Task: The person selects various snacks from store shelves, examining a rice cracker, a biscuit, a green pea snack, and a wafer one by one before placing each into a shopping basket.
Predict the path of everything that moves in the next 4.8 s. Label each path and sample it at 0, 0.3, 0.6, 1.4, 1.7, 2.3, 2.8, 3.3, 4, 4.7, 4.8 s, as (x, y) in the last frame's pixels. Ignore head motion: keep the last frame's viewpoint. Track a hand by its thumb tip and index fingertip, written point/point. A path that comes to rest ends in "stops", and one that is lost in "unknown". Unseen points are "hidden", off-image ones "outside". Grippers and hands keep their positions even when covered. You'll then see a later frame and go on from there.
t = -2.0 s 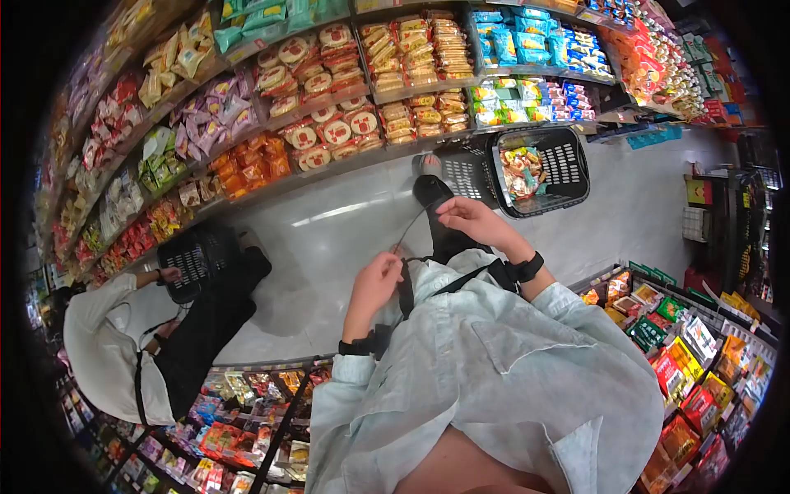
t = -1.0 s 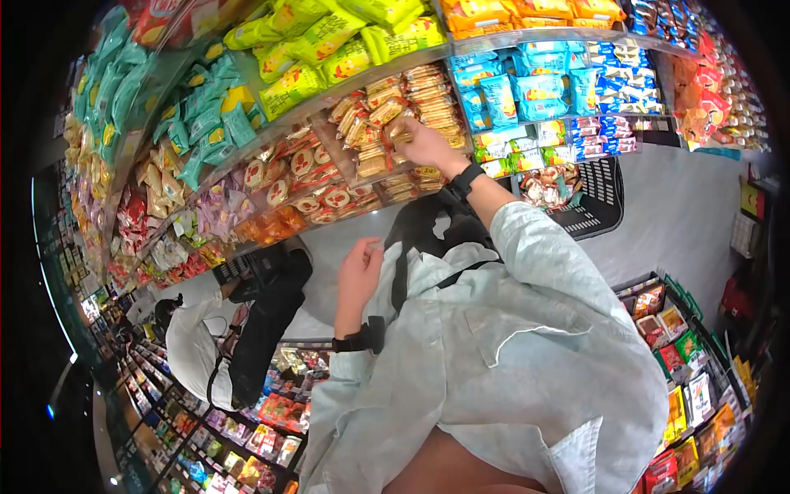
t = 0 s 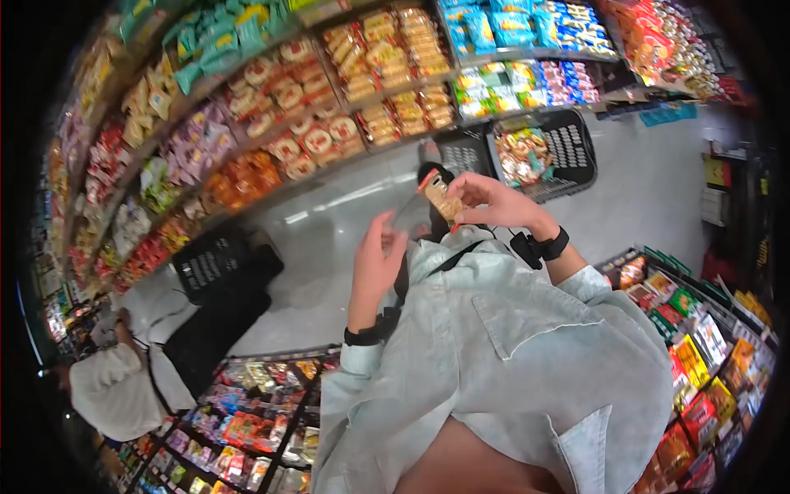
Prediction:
tan rice cracker packet with red ends: (441, 198) (459, 288) (514, 300) (607, 287) (622, 237) hidden hidden hidden hidden hidden hidden
left hand: (402, 236)/(392, 214) (448, 277)/(442, 255) (497, 294)/(490, 287) (601, 301)/(590, 297) (612, 254)/(605, 248) (582, 212)/(577, 205) (591, 231)/(584, 221) (570, 258)/(560, 247) (434, 240)/(428, 230) (358, 184)/(351, 182) (355, 174)/(348, 172)
right hand: (459, 223)/(449, 200) (479, 304)/(470, 294) (533, 306)/(532, 295) (615, 279)/(616, 274) (633, 249)/(637, 233) (625, 220)/(623, 210) (626, 218)/(624, 214) (597, 235)/(596, 232) (503, 211)/(499, 209) (398, 86)/(394, 76) (382, 68)/(380, 53)

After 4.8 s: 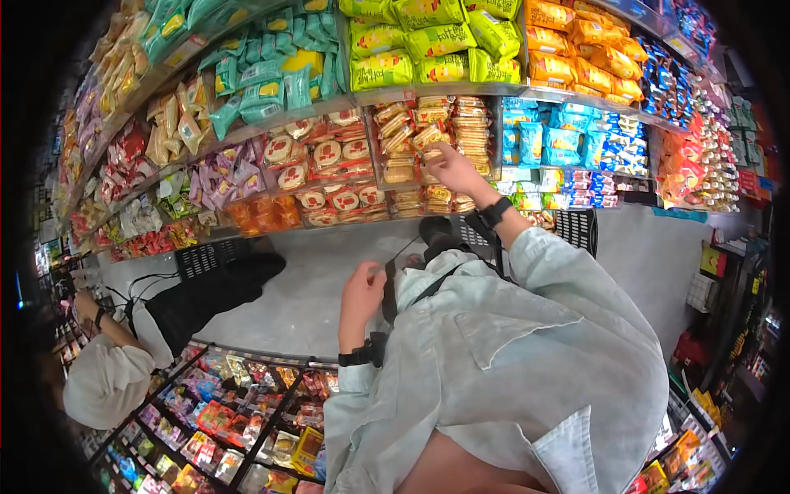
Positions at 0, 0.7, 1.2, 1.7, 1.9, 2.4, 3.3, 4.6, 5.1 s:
yellow biscuit packet with red ends: hidden (434, 148) (426, 158) (432, 164) (429, 165) (427, 167) (431, 158) (447, 196) (495, 397)
left hand: (382, 274)/(376, 267) (393, 229)/(388, 228) (373, 257)/(368, 252) (362, 322)/(360, 313) (372, 345)/(371, 335) (384, 330)/(383, 320) (421, 173)/(412, 165) (423, 205)/(426, 195) (481, 395)/(487, 391)
right hand: (428, 168)/(429, 145) (436, 159)/(449, 140) (418, 170)/(424, 150) (417, 193)/(432, 170) (430, 187)/(439, 170) (459, 243)/(457, 236) (565, 226)/(563, 218) (498, 367)/(502, 356) (507, 406)/(510, 398)

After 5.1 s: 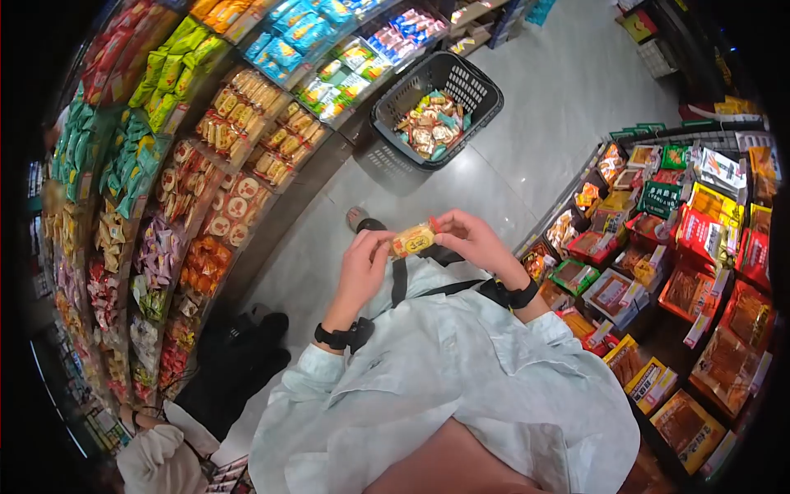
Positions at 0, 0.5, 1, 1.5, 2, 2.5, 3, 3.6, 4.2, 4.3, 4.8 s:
yellow biscuit packet with red ends: (413, 240) (473, 236) (473, 169) (429, 77) hidden hidden hidden hidden hidden hidden hidden
left hand: (386, 246)/(392, 238) (453, 251)/(449, 225) (453, 171)/(453, 156) (412, 89)/(403, 80) (461, 101)/(456, 99) (474, 149)/(466, 147) (446, 196)/(440, 192) (373, 280)/(370, 273) (288, 266)/(287, 262) (273, 257)/(270, 254) (222, 202)/(223, 197)
right hand: (436, 237)/(435, 228) (497, 230)/(497, 228) (499, 168)/(499, 168) (476, 76)/(471, 67) (505, 69)/(498, 66) (492, 83)/(483, 81) (473, 126)/(468, 124) (406, 237)/(395, 233) (286, 234)/(281, 232) (271, 225)/(267, 225) (247, 177)/(246, 176)

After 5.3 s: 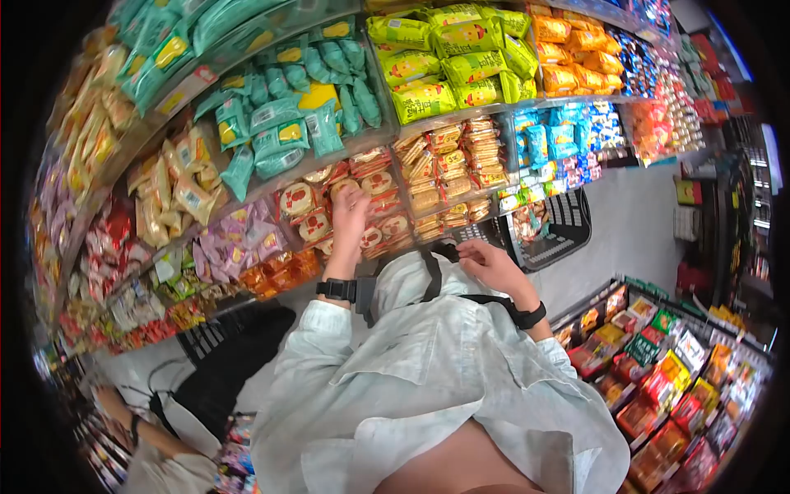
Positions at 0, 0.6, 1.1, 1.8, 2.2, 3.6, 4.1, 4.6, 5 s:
round cracker in red and clear wrapper: (344, 190) (345, 192) (372, 216) (587, 311) (606, 292) hidden hidden hidden hidden
left hand: (363, 193)/(355, 184) (315, 169)/(328, 178) (376, 224)/(388, 238) (596, 319)/(592, 316) (617, 287)/(608, 286) (608, 328)/(604, 325) (609, 340)/(608, 333) (564, 356)/(566, 340) (513, 334)/(507, 320)
right hand: (464, 263)/(461, 249) (467, 292)/(466, 280) (509, 308)/(506, 296) (602, 324)/(600, 312) (615, 303)/(618, 294) (606, 315)/(602, 308) (604, 318)/(601, 320) (563, 325)/(560, 329) (546, 316)/(543, 315)

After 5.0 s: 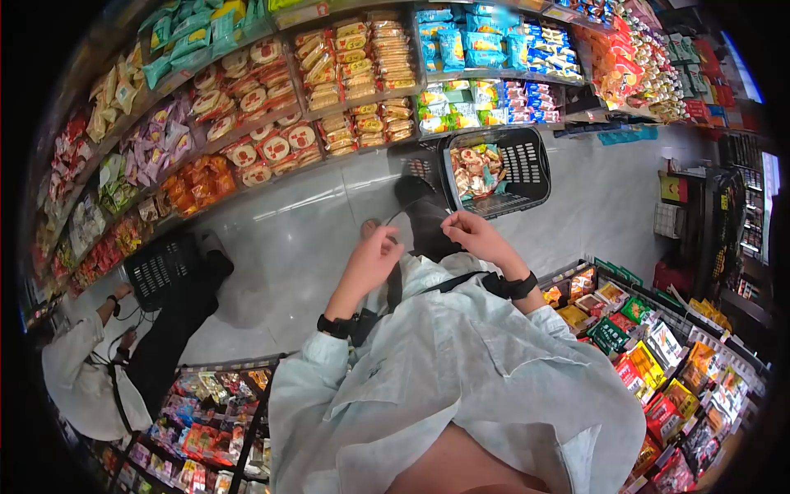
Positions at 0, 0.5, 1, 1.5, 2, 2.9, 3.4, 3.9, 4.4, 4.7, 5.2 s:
light blue snack packet: (452, 47) (452, 47) (449, 46) (436, 49) (386, 120) (428, 259) (485, 315) (518, 344) (525, 332) (540, 294) (563, 227)
left hand: (400, 248)/(396, 230) (382, 157)/(360, 143) (411, 102)/(394, 86) (441, 64)/(427, 22) (386, 134)/(367, 105) (419, 263)/(426, 242) (486, 318)/(486, 301) (525, 346)/(523, 333) (531, 337)/(530, 321) (543, 296)/(541, 281) (563, 224)/(561, 202)
right hand: (447, 230)/(446, 230) (444, 77)/(446, 59) (446, 74)/(440, 54) (455, 79)/(447, 73) (417, 139)/(408, 125) (433, 283)/(447, 255) (487, 329)/(497, 315) (523, 351)/(526, 342) (528, 338)/(532, 327) (547, 298)/(547, 289) (576, 247)/(575, 233)

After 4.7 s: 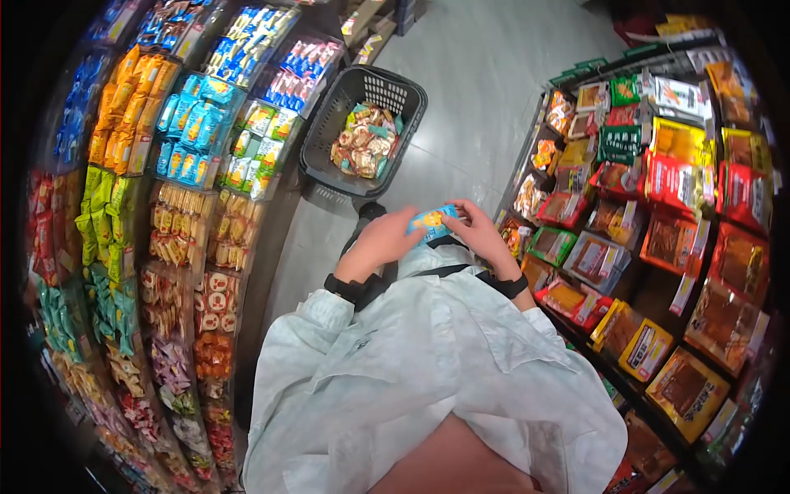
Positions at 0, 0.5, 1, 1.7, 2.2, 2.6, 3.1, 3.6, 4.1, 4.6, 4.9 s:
light blue snack packet: (433, 222) (380, 144) (373, 121) (373, 121) (373, 121) (373, 121) hidden hidden hidden hidden hidden
lime green pea snack packet: (101, 195) (101, 195) (101, 195) (101, 195) (101, 195) (101, 195) (101, 195) (100, 197) (105, 179) (189, 292) (213, 299)
left hand: (424, 231)/(416, 214) (366, 151)/(351, 134) (388, 142)/(365, 136) (380, 206)/(382, 199) (328, 313)/(327, 302) (320, 320)/(321, 315) (241, 305)/(243, 303) (208, 291)/(210, 290) (189, 285)/(191, 281) (185, 304)/(187, 289) (196, 300)/(213, 297)
right hand: (445, 218)/(447, 204) (404, 150)/(403, 132) (427, 114)/(419, 111) (410, 142)/(404, 141) (355, 265)/(349, 258) (315, 288)/(312, 282) (210, 261)/(210, 258) (102, 206)/(91, 200) (102, 189)/(97, 181) (170, 293)/(171, 284) (199, 306)/(202, 292)

